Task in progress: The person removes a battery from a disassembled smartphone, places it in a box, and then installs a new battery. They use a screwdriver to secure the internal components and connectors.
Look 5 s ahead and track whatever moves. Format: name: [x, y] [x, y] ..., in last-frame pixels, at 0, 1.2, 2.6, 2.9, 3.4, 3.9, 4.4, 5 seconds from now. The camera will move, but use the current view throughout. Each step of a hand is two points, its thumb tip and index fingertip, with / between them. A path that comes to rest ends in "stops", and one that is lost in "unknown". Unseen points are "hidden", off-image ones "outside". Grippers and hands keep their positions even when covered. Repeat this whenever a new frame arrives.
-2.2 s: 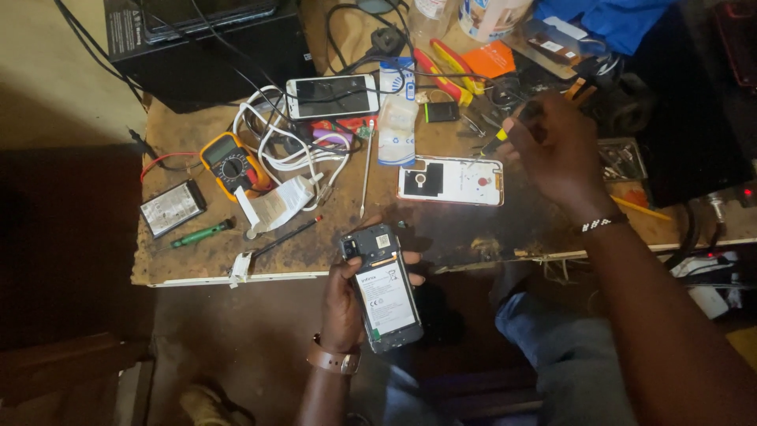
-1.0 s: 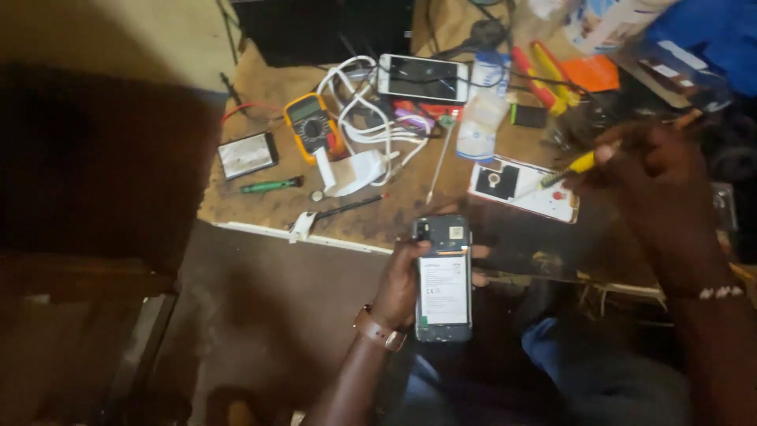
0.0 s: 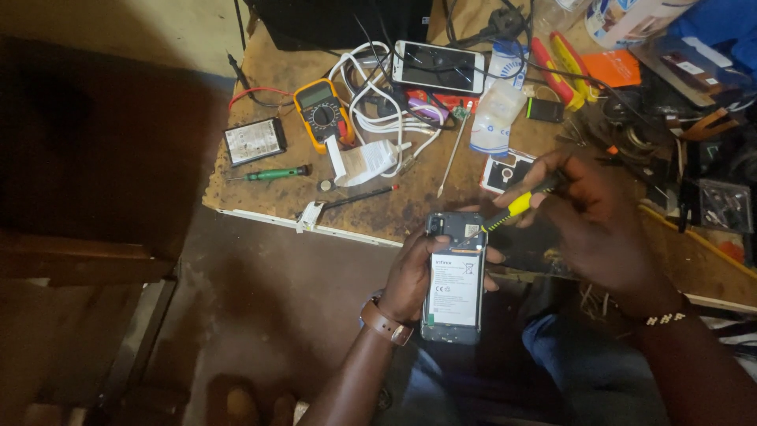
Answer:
opened dark smartphone with white battery: [454, 278] [453, 278] [442, 261] stops
yellow and black screwdriver: [519, 205] [518, 206] [493, 223] [477, 240] [490, 240] stops
left hand: [448, 239]/[480, 211] [446, 237]/[478, 212] [430, 222]/[442, 215] [437, 222]/[444, 242] [442, 232]/[439, 241] [434, 220]/[440, 240] stops
right hand: [523, 193]/[526, 188] [525, 193]/[524, 188] [506, 232]/[502, 218] [484, 271]/[476, 220] [482, 249]/[463, 201] [475, 253]/[465, 210] [479, 254]/[469, 213] [478, 251]/[468, 220]

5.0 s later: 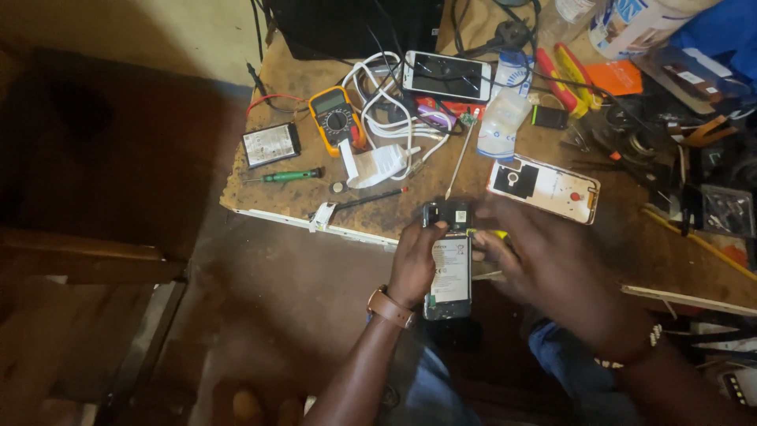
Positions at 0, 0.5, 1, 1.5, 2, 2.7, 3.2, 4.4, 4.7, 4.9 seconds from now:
yellow and black screwdriver: [498, 234] [497, 236] [497, 235] [492, 238] [497, 234] [494, 237] [498, 233] [622, 176] [619, 177] [614, 177]
left hand: [440, 221]/[446, 241] [444, 232]/[446, 231] [439, 220]/[450, 235] [439, 220]/[443, 243] [439, 221]/[448, 237] [439, 221]/[445, 240] [441, 225]/[448, 235] [428, 212]/[469, 213] stops
right hand: [485, 249]/[475, 219] [481, 252]/[472, 208] [482, 245]/[475, 205] [483, 254]/[473, 214] [480, 246]/[480, 218] [485, 253]/[477, 222] [480, 236]/[485, 220] [618, 174]/[621, 177] [613, 173]/[617, 172] [608, 173]/[609, 175]

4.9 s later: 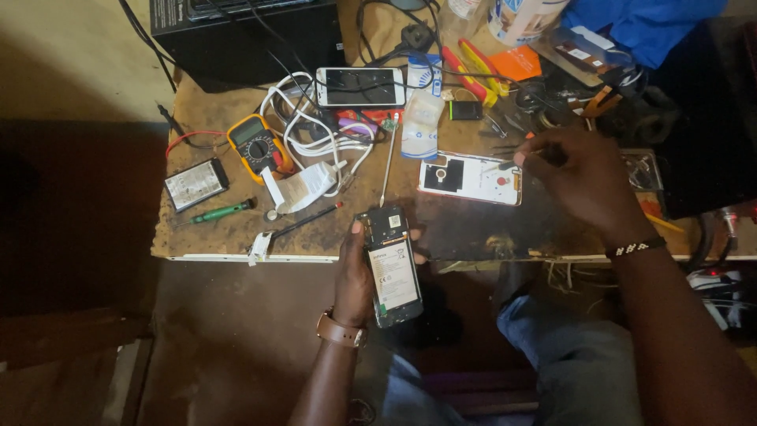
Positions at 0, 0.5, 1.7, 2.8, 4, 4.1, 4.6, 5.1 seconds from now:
yellow and black screwdriver: [525, 159] [522, 161] [437, 209] [431, 213] [428, 220] [422, 230] [410, 234] [412, 231]
left hand: [357, 224]/[400, 214] [356, 225]/[400, 217] [366, 227]/[391, 205] [367, 228]/[396, 211] [372, 228]/[392, 201] stops
right hand: [518, 156]/[521, 157] [513, 157]/[518, 162] [429, 221]/[427, 208] [424, 226]/[422, 212] [424, 238]/[416, 215] [423, 246]/[405, 222] [405, 249]/[397, 213] [410, 243]/[398, 210]

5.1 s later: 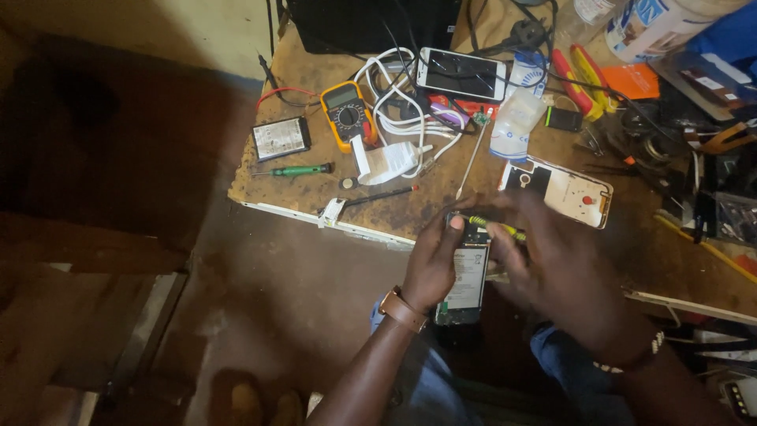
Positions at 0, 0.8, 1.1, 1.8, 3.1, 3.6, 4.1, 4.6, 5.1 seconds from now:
opened dark smartphone with white battery: [464, 267] [463, 269] [465, 269] [469, 271] [455, 254] [455, 252] [459, 258] [462, 262] [466, 265]
yellow and black screwdriver: [504, 230] [505, 229] [505, 229] [510, 226] [647, 177] [649, 175] [582, 196] [568, 203] [570, 207]
left hand: [458, 217]/[475, 199] [457, 217]/[474, 200] [459, 218]/[478, 200] [465, 220]/[479, 198] [416, 210]/[458, 183] [416, 206]/[463, 187] [420, 212]/[469, 188] [447, 220]/[480, 194] [463, 230]/[488, 197]
right hand: [497, 241]/[495, 205] [492, 238]/[497, 200] [493, 247]/[498, 207] [494, 236]/[501, 204] [654, 160]/[643, 176] [654, 161]/[642, 181] [592, 188]/[587, 193] [553, 209]/[552, 205] [555, 212]/[554, 202]

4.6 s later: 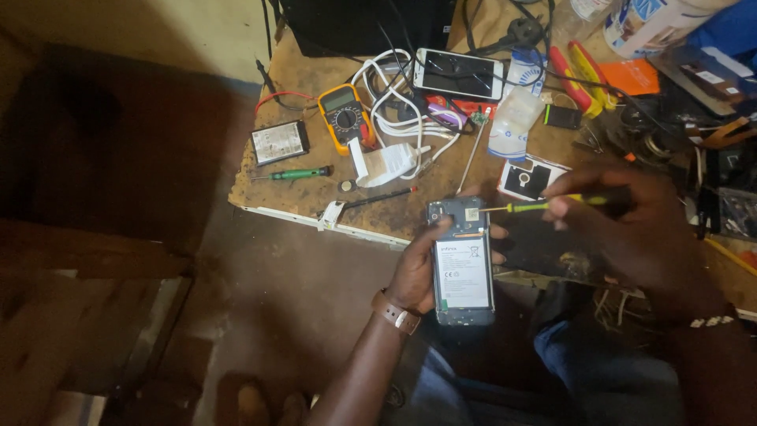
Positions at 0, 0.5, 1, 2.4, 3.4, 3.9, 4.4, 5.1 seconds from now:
yellow and black screwdriver: [565, 201] [568, 205] [545, 210] [542, 209] [520, 229] [511, 229] [504, 226] [508, 218]
left hand: [445, 220]/[478, 193] [461, 230]/[487, 196] [464, 232]/[488, 196] [464, 230]/[489, 197] [469, 228]/[474, 196] [469, 228]/[473, 226] [462, 222]/[468, 211] [461, 223]/[466, 214]
right hand: [551, 207]/[549, 203] [552, 211]/[552, 200] [535, 215]/[530, 204] [528, 210]/[526, 207] [505, 242]/[509, 220] [492, 238]/[495, 198] [496, 234]/[481, 209] [501, 222]/[502, 199]

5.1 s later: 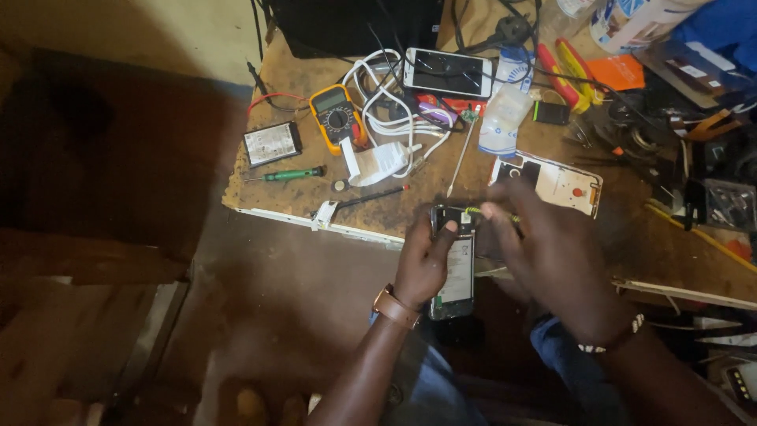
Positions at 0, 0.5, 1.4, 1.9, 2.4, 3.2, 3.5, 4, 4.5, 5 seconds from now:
yellow and black screwdriver: [497, 214] [490, 220] [496, 214] [498, 211] [496, 209] [503, 209] [551, 201] [642, 172] [630, 169] [632, 169]
left hand: [452, 221]/[457, 212] [452, 221]/[456, 208] [452, 220]/[456, 202] [453, 219]/[455, 202] [454, 217]/[459, 215] [456, 218]/[462, 215] [449, 222]/[447, 201] [437, 219]/[447, 198] [437, 218]/[463, 206] [442, 221]/[467, 206]
right hand: [489, 217]/[490, 196] [484, 229]/[480, 198] [489, 223]/[484, 195] [485, 222]/[487, 198] [486, 211]/[487, 183] [492, 212]/[495, 186] [533, 203]/[541, 171] [640, 161]/[646, 181] [622, 159]/[629, 168] [622, 163]/[627, 169]

